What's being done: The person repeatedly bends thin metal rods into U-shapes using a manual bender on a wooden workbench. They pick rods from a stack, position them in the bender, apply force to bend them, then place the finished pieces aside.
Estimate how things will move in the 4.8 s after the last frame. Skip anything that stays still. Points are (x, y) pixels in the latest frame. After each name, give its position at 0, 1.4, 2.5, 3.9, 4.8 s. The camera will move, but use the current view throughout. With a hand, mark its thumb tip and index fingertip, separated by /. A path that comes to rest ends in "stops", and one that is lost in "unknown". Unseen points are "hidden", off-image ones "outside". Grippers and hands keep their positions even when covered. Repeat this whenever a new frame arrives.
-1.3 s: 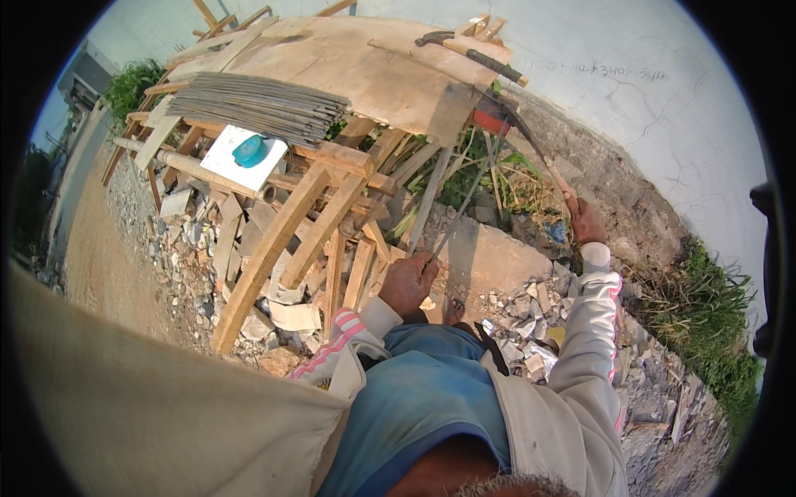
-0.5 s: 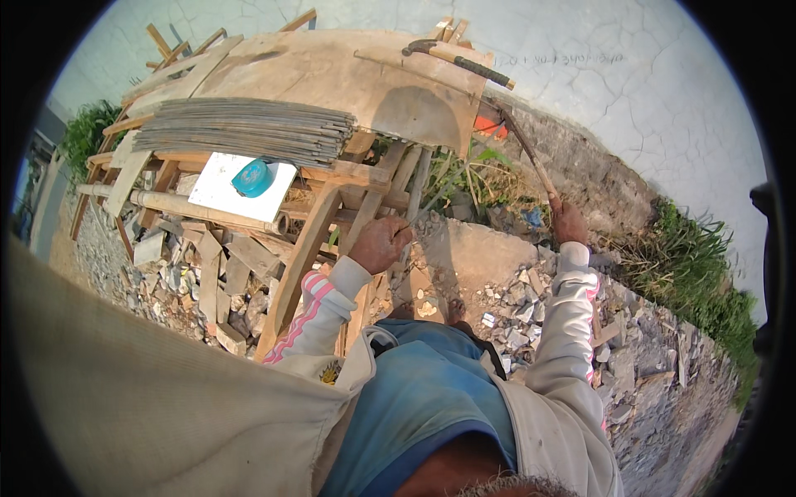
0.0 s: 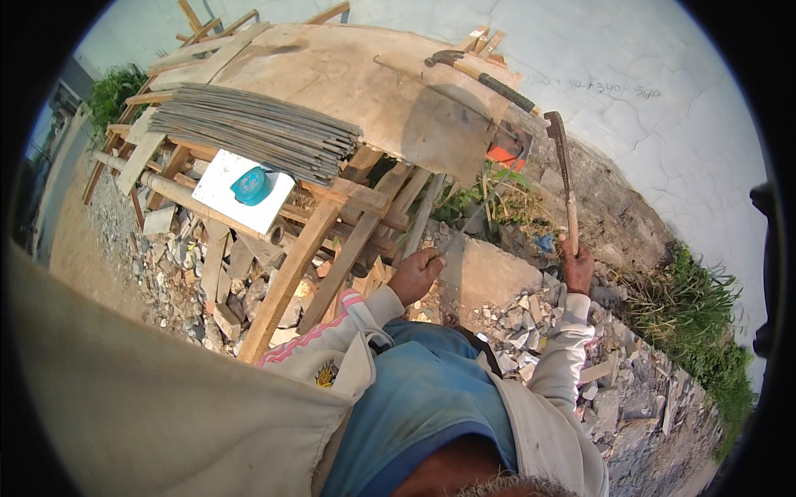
long notched metal bending lever: (570, 195) (596, 150) (568, 161) (572, 172) (577, 153)
thin bent steel rod: (473, 193) (479, 108) (488, 132) stops
left hand: (444, 263)/(439, 268) (371, 248)/(365, 256) (397, 228)/(383, 232) (480, 139)/(475, 136) (478, 145)/(475, 141)
right hand: (562, 235)/(564, 253) (589, 194)/(593, 201) (579, 198)/(584, 207) (598, 178)/(602, 171) (590, 150)/(594, 145)

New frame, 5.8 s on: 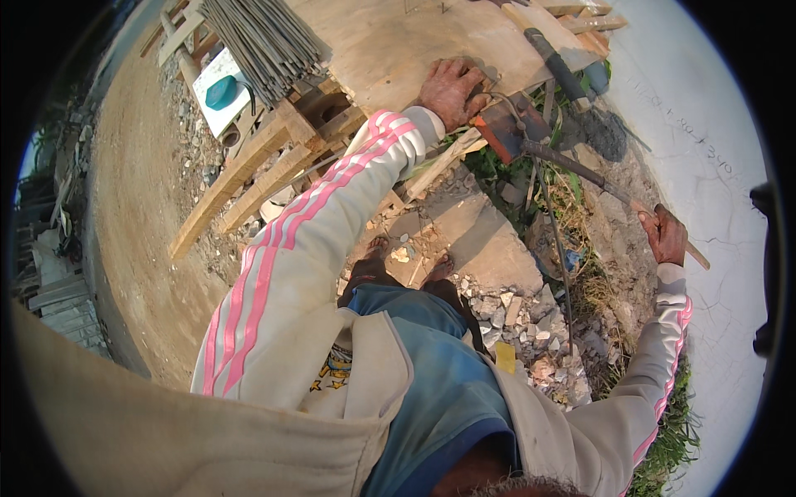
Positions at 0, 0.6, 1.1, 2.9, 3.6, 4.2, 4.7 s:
long notched metal bending lever: (619, 194) (590, 249) (547, 285) (528, 300) (531, 291) (502, 293) (530, 277)
thin bent steel rod: (496, 96) (517, 102) (529, 110) (526, 110) (474, 92) (482, 97) (485, 96)
left hand: (483, 98)/(481, 76) (496, 97)/(497, 79) (508, 102)/(511, 83) (504, 89)/(504, 82) (388, 212)/(383, 222) (387, 188)/(384, 196) (397, 198)/(389, 211)
right hand: (641, 213)/(658, 218) (592, 283)/(606, 301) (532, 314)/(536, 339) (497, 391)/(494, 406) (484, 387)/(484, 405) (451, 378)/(448, 398) (472, 387)/(477, 405)

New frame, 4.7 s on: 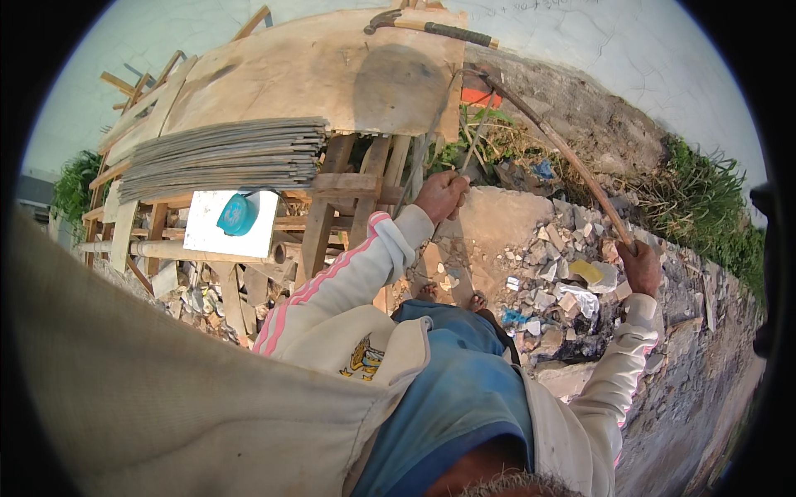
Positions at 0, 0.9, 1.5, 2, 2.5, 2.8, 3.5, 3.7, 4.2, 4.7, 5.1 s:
long notched metal bending lever: (570, 154) (544, 123) (548, 100) (666, 80) (638, 18) outside outside outside outside outside outside
thin bent steel rod: (464, 70) outside (483, 133) outside outside outside (493, 41) (495, 46) (491, 52) (503, 68) (507, 56)
left hand: (466, 178)/(466, 196) (476, 95)/(487, 114) (548, 147)/(545, 132) outside outside outside outside outside outside/(422, 1) (450, 17)/(433, 19) (458, 61)/(452, 67)
right hand: (617, 243)/(628, 256) (521, 170)/(505, 163) (570, 156)/(568, 154) (645, 104)/(637, 92) (609, 31)/(601, 27) outside outside outside outside outside outside

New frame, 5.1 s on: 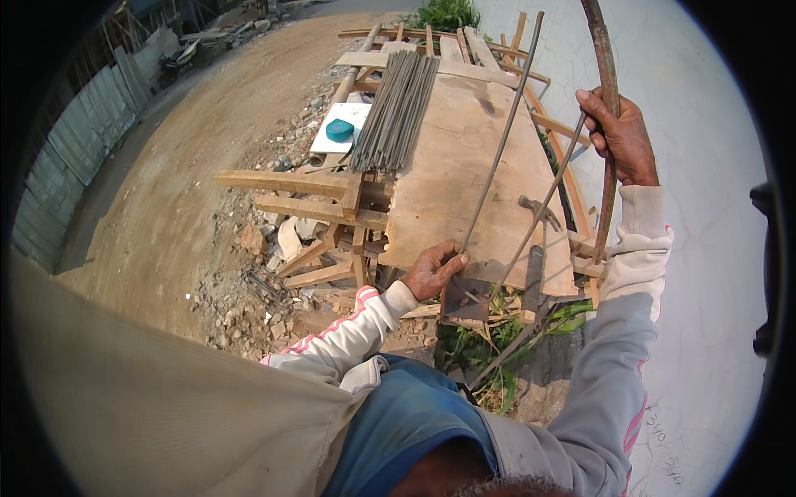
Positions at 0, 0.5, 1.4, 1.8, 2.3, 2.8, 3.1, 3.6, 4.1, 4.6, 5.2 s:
long notched metal bending lever: (612, 118) (635, 335) (471, 321) (502, 356) (500, 332) (499, 332) (503, 377) (500, 390) (521, 386) (513, 388) (513, 392)
thin bent steel rod: (470, 294) (473, 202) (477, 191) (490, 196) (493, 196) (495, 202) (497, 202) (495, 204) hidden hidden (495, 199)
left hand: (466, 257)/(467, 260) (473, 209)/(472, 200) (469, 193)/(466, 188) (475, 190)/(472, 185) (480, 193)/(478, 185) (492, 241)/(497, 200) (487, 246)/(495, 199) (485, 244)/(494, 197) unknown
right hand: (577, 96)/(585, 110) (576, 340)/(573, 355) (434, 340)/(435, 352) (468, 373)/(473, 382) (463, 358)/(466, 364) (465, 359)/(472, 368) (476, 411)/(476, 425) (503, 418)/(513, 424) (522, 395)/(539, 400) (514, 401)/(531, 407) (511, 403)/(529, 415)

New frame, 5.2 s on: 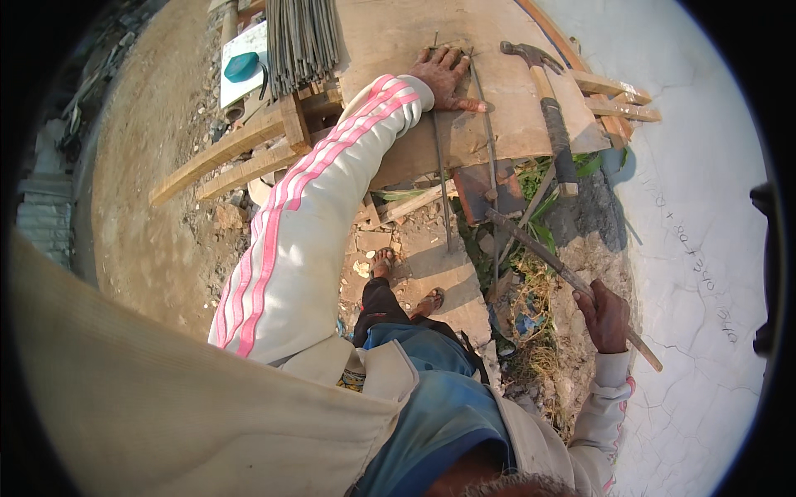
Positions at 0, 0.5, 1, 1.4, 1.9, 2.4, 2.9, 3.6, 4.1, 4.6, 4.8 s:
long notched metal bending lever: (573, 278) (578, 281) (581, 274) (587, 271) (581, 274) (576, 283) (533, 304) (525, 311) (513, 317) (508, 326) (477, 325)
thin bent steel rod: (469, 55) (469, 58) (473, 58) (483, 54) (472, 58) (472, 62) (475, 62) (478, 62) (481, 75) (482, 67) (483, 68)
left hand: (480, 112)/(464, 56) (476, 112)/(462, 56) (460, 129)/(453, 87) (407, 270)/(398, 253) (458, 136)/(446, 97) (476, 104)/(461, 53) (487, 117)/(475, 55) (498, 120)/(483, 57) stops
right hand: (576, 293)/(596, 300) (579, 293)/(597, 298) (583, 285)/(601, 289) (589, 285)/(609, 289) (582, 287)/(602, 293) (576, 294)/(595, 300) (529, 323)/(541, 340) (513, 333)/(519, 349) (500, 336)/(507, 357) (494, 336)/(507, 355) (466, 330)/(472, 356)

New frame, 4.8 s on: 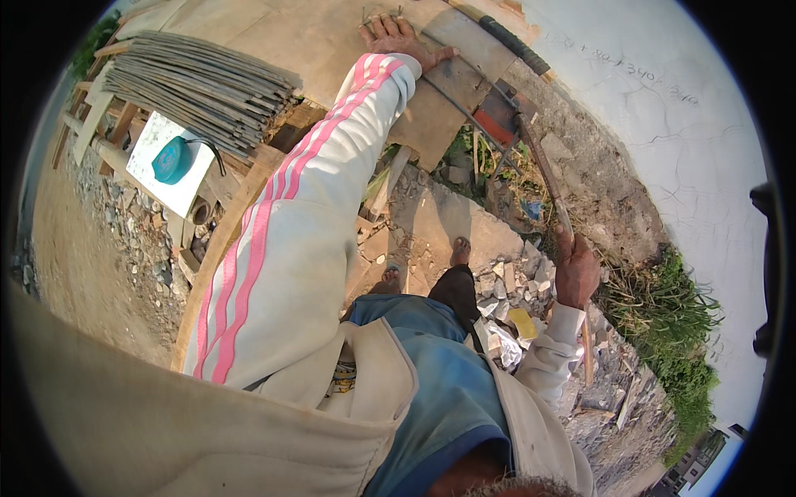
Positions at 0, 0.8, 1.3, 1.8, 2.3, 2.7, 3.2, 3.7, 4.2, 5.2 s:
long notched metal bending lever: (563, 217) (567, 210) (559, 230) (545, 233) (545, 222) (546, 223) (549, 230) (553, 181) (554, 154) (598, 129)
thin bent steel rod: (409, 21) (411, 25) (415, 26) (415, 27) (419, 31) (413, 27) (416, 30) (388, 8) stops
right hand: (565, 225)/(574, 243) (573, 236)/(580, 247) (572, 293)/(568, 312) (551, 299)/(544, 319) (555, 306)/(545, 316) (555, 309)/(550, 318) (545, 308)/(547, 316) (516, 199)/(513, 203) (522, 160)/(518, 180) (568, 132)/(571, 141)

